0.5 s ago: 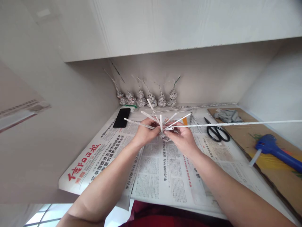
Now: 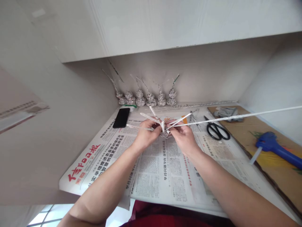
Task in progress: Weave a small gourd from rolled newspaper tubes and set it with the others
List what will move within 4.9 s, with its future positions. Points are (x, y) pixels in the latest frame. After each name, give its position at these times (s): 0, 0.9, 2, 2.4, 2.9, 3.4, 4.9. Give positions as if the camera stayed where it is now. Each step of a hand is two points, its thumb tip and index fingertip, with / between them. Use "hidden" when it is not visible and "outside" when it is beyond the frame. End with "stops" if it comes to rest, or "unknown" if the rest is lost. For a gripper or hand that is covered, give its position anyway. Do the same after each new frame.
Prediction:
partly woven newspaper gourd with protruding tubes: (165, 131) (166, 134) (164, 136) (165, 137) (166, 135) stops
left hand: (165, 126)/(164, 127) (167, 126)/(162, 127) (164, 130)/(162, 128) (166, 129)/(162, 128) (170, 138)/(166, 125) stops
right hand: (167, 125)/(166, 125) (166, 125)/(170, 127) (164, 129)/(165, 129) (165, 126)/(168, 129) (170, 123)/(172, 124) (172, 119)/(174, 124) (174, 122)/(171, 125)

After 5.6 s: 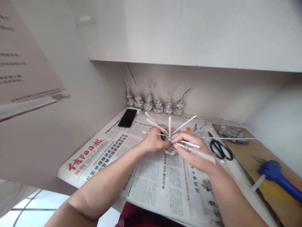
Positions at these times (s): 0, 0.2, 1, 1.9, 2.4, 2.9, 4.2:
right hand: (175, 145)/(173, 146) (180, 145)/(173, 140) (176, 134)/(180, 138) (178, 132)/(185, 131) (181, 135)/(178, 130) (178, 139)/(174, 136) (178, 140)/(174, 138)

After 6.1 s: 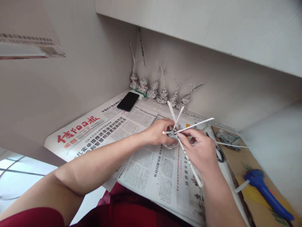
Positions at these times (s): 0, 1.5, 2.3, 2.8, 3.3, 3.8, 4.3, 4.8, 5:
right hand: (180, 134)/(179, 134) (182, 143)/(175, 137) (178, 138)/(175, 136) (173, 139)/(173, 142) (173, 137)/(174, 142) (172, 137)/(173, 141) (183, 133)/(178, 136) (185, 133)/(181, 132) (185, 130)/(182, 129)

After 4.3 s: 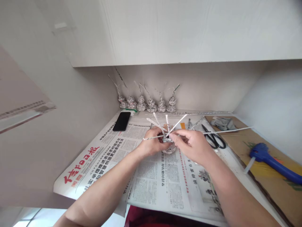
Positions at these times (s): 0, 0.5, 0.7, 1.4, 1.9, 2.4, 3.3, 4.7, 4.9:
partly woven newspaper gourd with protruding tubes: (168, 143) (169, 143) (169, 142) (167, 141) (166, 142) (165, 148) stops
left hand: (169, 142)/(171, 136) (171, 142)/(171, 135) (171, 142)/(171, 134) (170, 138)/(165, 133) (172, 140)/(165, 134) (170, 132)/(165, 135) (167, 144)/(163, 135) (169, 138)/(166, 134) (167, 138)/(165, 135)
right hand: (171, 136)/(169, 139) (174, 134)/(172, 134) (173, 132)/(172, 131) (167, 131)/(169, 131) (167, 131)/(171, 134) (166, 135)/(167, 136) (167, 133)/(170, 135) stops

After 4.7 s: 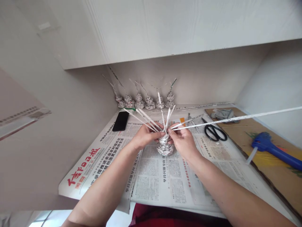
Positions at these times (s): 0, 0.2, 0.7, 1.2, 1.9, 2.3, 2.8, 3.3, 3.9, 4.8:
left hand: (167, 134)/(165, 130) (165, 134)/(164, 131) (167, 132)/(165, 129) (166, 131)/(160, 131) (161, 135)/(161, 133) (162, 133)/(163, 132) (163, 134)/(163, 132) (165, 134)/(164, 132) (165, 137)/(167, 139) (166, 140)/(165, 135)

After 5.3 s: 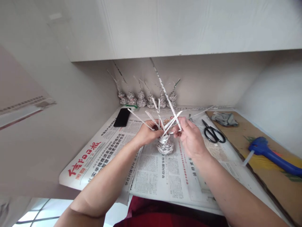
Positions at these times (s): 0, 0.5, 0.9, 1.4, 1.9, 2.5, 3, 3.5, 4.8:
left hand: (167, 133)/(163, 131) (165, 131)/(162, 128) (165, 130)/(164, 126) (167, 130)/(166, 127) (171, 134)/(167, 130) (165, 131)/(166, 129) (160, 128)/(160, 127) (165, 131)/(165, 131) (172, 140)/(169, 135)
right hand: (181, 118)/(173, 121) (171, 123)/(173, 126) (167, 128)/(171, 131) (169, 124)/(166, 127) (168, 127)/(173, 130) (167, 128)/(168, 129) (166, 127)/(166, 134) (167, 130)/(166, 128) (171, 124)/(174, 126)

